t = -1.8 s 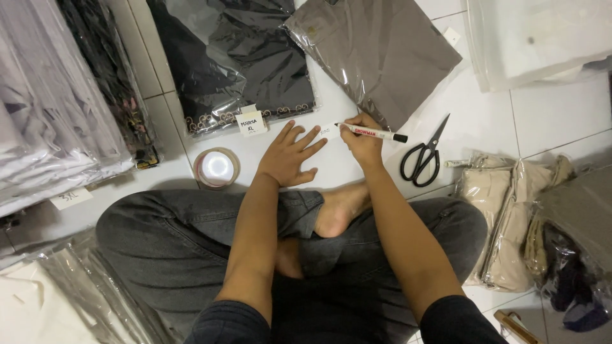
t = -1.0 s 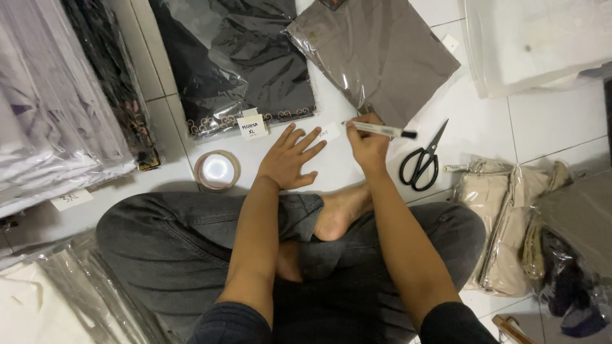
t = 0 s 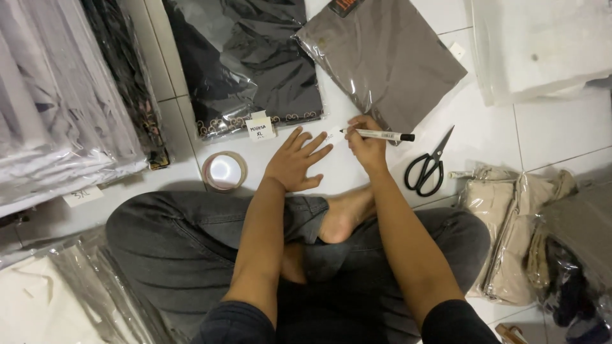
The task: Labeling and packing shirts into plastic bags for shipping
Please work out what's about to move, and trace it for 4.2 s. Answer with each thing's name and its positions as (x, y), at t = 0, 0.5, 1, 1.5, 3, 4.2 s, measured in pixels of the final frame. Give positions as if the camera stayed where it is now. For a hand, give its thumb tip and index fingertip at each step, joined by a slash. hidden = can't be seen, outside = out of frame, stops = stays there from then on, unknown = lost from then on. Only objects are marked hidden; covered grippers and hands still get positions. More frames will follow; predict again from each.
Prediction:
right hand: (352, 131)/(351, 127) (344, 135)/(346, 133) (343, 133)/(349, 143) stops

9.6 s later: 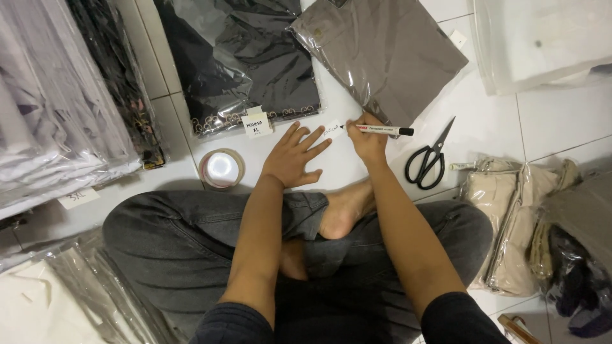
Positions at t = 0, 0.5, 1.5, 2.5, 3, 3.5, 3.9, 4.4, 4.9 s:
white marker with black cap: (378, 129) (378, 134) (366, 133) (370, 137) stops
right hand: (349, 125)/(357, 133) (349, 126)/(353, 134) (338, 128)/(344, 134) (342, 135)/(348, 142) (341, 135)/(347, 142) (343, 134)/(349, 141) (343, 137)/(350, 143) (347, 132)/(355, 139) (344, 131)/(351, 139)

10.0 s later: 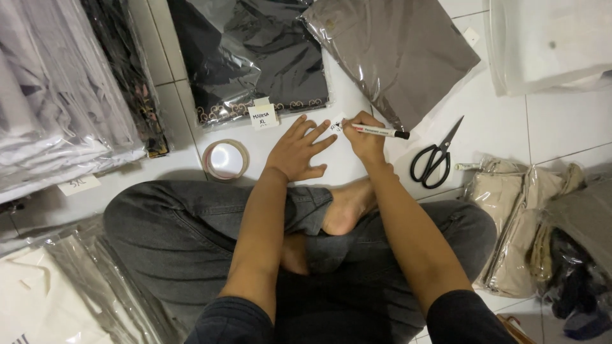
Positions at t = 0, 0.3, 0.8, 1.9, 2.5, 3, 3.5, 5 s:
right hand: (346, 124)/(353, 133) (342, 122)/(350, 132) (345, 123)/(353, 133) (351, 121)/(357, 131) (346, 123)/(355, 131) (358, 121)/(362, 130) (349, 121)/(358, 132) (350, 120)/(358, 130)

